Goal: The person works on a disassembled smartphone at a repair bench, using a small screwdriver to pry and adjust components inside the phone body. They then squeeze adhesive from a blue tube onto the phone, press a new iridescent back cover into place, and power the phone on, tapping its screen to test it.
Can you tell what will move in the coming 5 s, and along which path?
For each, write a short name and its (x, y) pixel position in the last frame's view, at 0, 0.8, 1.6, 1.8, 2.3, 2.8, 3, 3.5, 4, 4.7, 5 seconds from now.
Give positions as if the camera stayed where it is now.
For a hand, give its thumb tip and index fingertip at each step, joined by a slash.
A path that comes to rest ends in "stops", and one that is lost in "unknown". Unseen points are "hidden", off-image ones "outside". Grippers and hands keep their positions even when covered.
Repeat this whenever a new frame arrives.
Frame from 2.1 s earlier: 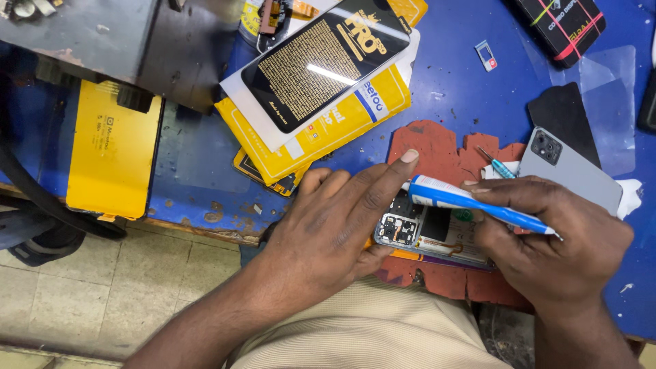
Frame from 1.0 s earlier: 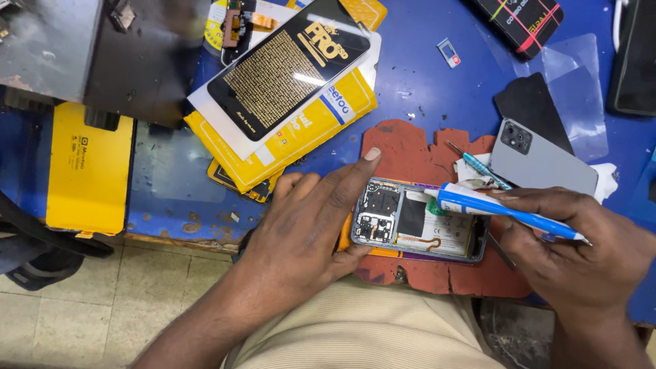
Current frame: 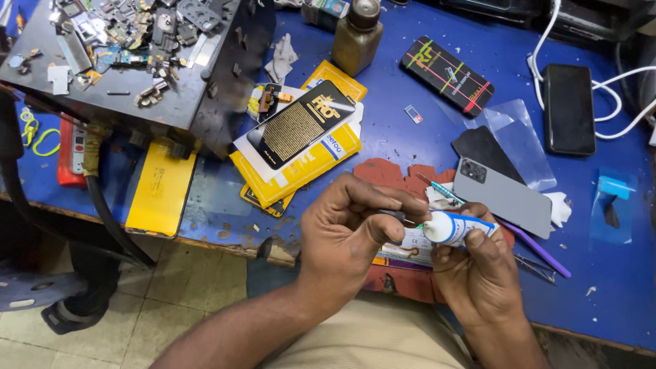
blue and white adhesive tube: (458, 228) (460, 233) (457, 233) (456, 234) (475, 250) (593, 203) (596, 198) stops
iridescent phone back cover with grey inside: (502, 197) (502, 197) (502, 197) (502, 197) (502, 197) (502, 197) (502, 197) outside outside outside (476, 244)
left hand: (394, 222)/(388, 209) (409, 227)/(398, 215) (406, 227)/(395, 216) (406, 227)/(395, 216) (424, 248)/(409, 227) (292, 202)/(296, 208) (273, 208)/(276, 226) (302, 209)/(297, 193) (595, 359)/outside (476, 78)/(542, 29) (300, 192)/(310, 184)
right hand: (477, 231)/(466, 217) (477, 233)/(470, 219) (473, 234)/(466, 220) (473, 235)/(467, 221) (485, 250)/(492, 236) (595, 207)/(624, 204) (522, 218)/(540, 179) (621, 188)/(643, 143) outside outside/(639, 164) (493, 288)/(464, 227)

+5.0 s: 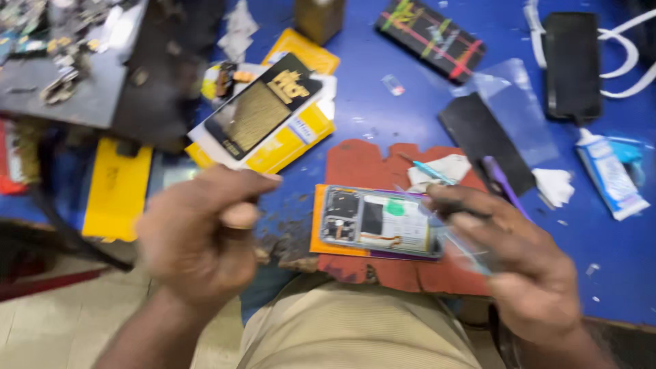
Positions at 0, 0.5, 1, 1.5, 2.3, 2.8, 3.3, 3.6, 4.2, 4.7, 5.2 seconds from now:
smartphone under repair: (381, 222) (381, 222) (381, 222) (381, 222) (380, 224) (379, 225) (386, 225) (383, 226) (388, 227) (394, 230) (385, 227)
iridescent phone back cover with grey inside: (459, 236) (360, 215) (360, 215) (358, 214) (359, 215) (355, 215) (366, 214) (369, 214) (390, 218) (403, 221) (393, 219)
left hand: (254, 189)/(264, 179) (302, 247)/(319, 222) (312, 254)/(329, 236) (316, 257)/(328, 237) (313, 260)/(327, 239) (334, 250)/(345, 199) (334, 248)/(339, 179) (338, 246)/(342, 180) (389, 254)/(401, 183) (388, 254)/(402, 182) (415, 258)/(427, 186)
right hand: (479, 283)/(448, 214) (392, 262)/(361, 235) (393, 266)/(362, 235) (396, 265)/(362, 234) (401, 266)/(363, 242) (386, 268)/(358, 242) (421, 264)/(397, 238) (421, 264)/(404, 239) (424, 265)/(410, 239) (452, 269)/(452, 250) (439, 268)/(439, 250)

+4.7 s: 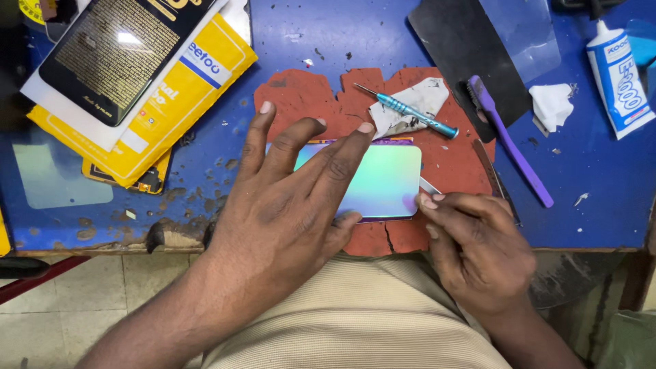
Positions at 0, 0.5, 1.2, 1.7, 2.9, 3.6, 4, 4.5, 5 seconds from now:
smartphone under repair: (359, 181) (348, 180) (341, 179) (342, 180) (343, 184) (342, 176) (324, 139) (334, 140) (317, 134)
iridescent phone back cover with grey inside: (364, 181) (348, 180) (340, 179) (337, 181) (337, 187) (337, 177) hidden hidden hidden
left hand: (350, 218)/(358, 127) (384, 219)/(394, 128) (384, 220)/(394, 124) (274, 212)/(256, 112) (285, 236)/(261, 204) (284, 199)/(294, 163) (303, 155)/(295, 89) (236, 167)/(317, 73) (196, 124)/(357, 98)
right hand: (429, 220)/(429, 201) (414, 221)/(413, 203) (407, 225)/(402, 184) (406, 216)/(394, 179) (396, 225)/(388, 181) (389, 194)/(387, 171) (368, 195)/(397, 123) (360, 196)/(426, 91) (383, 212)/(434, 144)

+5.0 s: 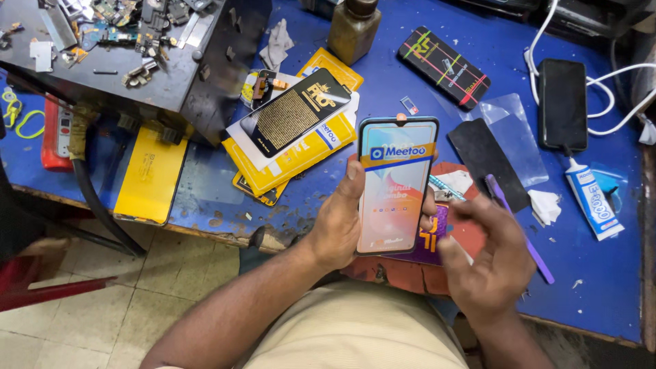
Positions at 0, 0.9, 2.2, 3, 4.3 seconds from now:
smartphone under repair: (395, 187) (456, 83) (418, 104) (411, 94) (418, 110)
left hand: (347, 162)/(422, 170) (408, 43)/(481, 89) (374, 66)/(445, 107) (364, 57)/(441, 97) (378, 78)/(425, 106)
right hand: (429, 244)/(467, 201) (599, 116)/(589, 116) (465, 152)/(468, 142) (449, 156)/(472, 153) (425, 163)/(438, 122)

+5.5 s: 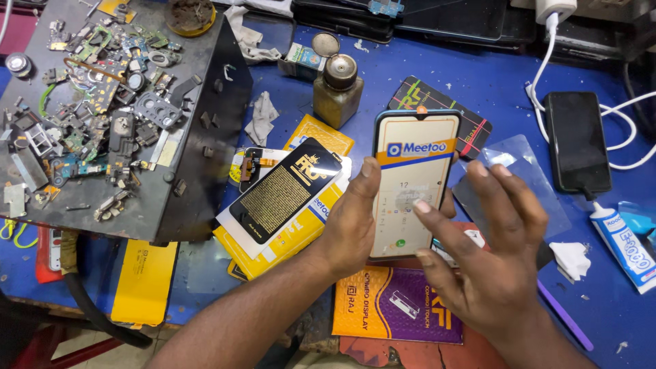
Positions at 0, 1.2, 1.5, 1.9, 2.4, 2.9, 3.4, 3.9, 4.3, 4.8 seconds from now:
smartphone under repair: (412, 186) (393, 169) (394, 168) (426, 196) (409, 178) (418, 186) (419, 188) (422, 190) (420, 189) (387, 163)
left hand: (364, 164)/(421, 174) (335, 141)/(428, 161) (337, 141)/(425, 162) (380, 167)/(448, 186) (362, 155)/(427, 187) (364, 165)/(421, 176) (369, 165)/(431, 179) (372, 168)/(432, 183) (372, 165)/(435, 185) (328, 139)/(420, 159)
right hand: (419, 246)/(423, 209) (429, 268)/(411, 247) (432, 271)/(412, 247) (437, 240)/(443, 200) (445, 248)/(430, 228) (424, 248)/(408, 230) (420, 252)/(403, 233) (413, 255)/(396, 241) (428, 264)/(415, 246) (447, 264)/(430, 235)

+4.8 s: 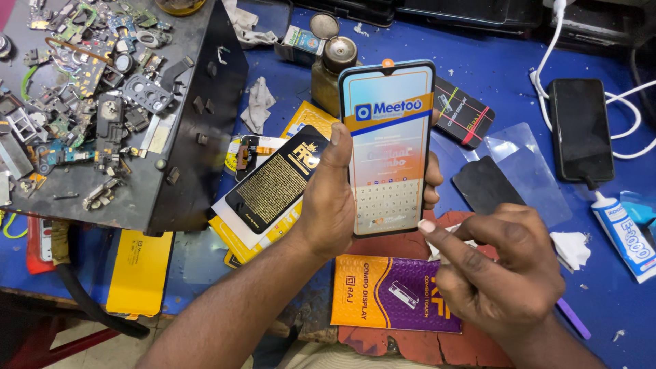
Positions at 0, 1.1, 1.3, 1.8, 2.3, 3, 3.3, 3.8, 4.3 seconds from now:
smartphone under repair: (387, 150) (430, 190) (436, 202) (415, 172) (420, 181) (360, 131) (334, 126) (398, 165) (429, 195)
left hand: (327, 124)/(421, 146) (385, 162)/(446, 185) (400, 173)/(444, 194) (365, 145)/(428, 161) (376, 162)/(431, 175) (292, 137)/(387, 105) (266, 139)/(365, 96) (345, 164)/(415, 141) (392, 193)/(418, 209)
right hand: (448, 253)/(432, 224) (465, 217)/(484, 169) (448, 220)/(478, 165) (436, 235)/(444, 198) (430, 229)/(442, 184) (394, 239)/(386, 203) (396, 237)/(388, 203) (414, 226)/(417, 186) (430, 217)/(453, 163)

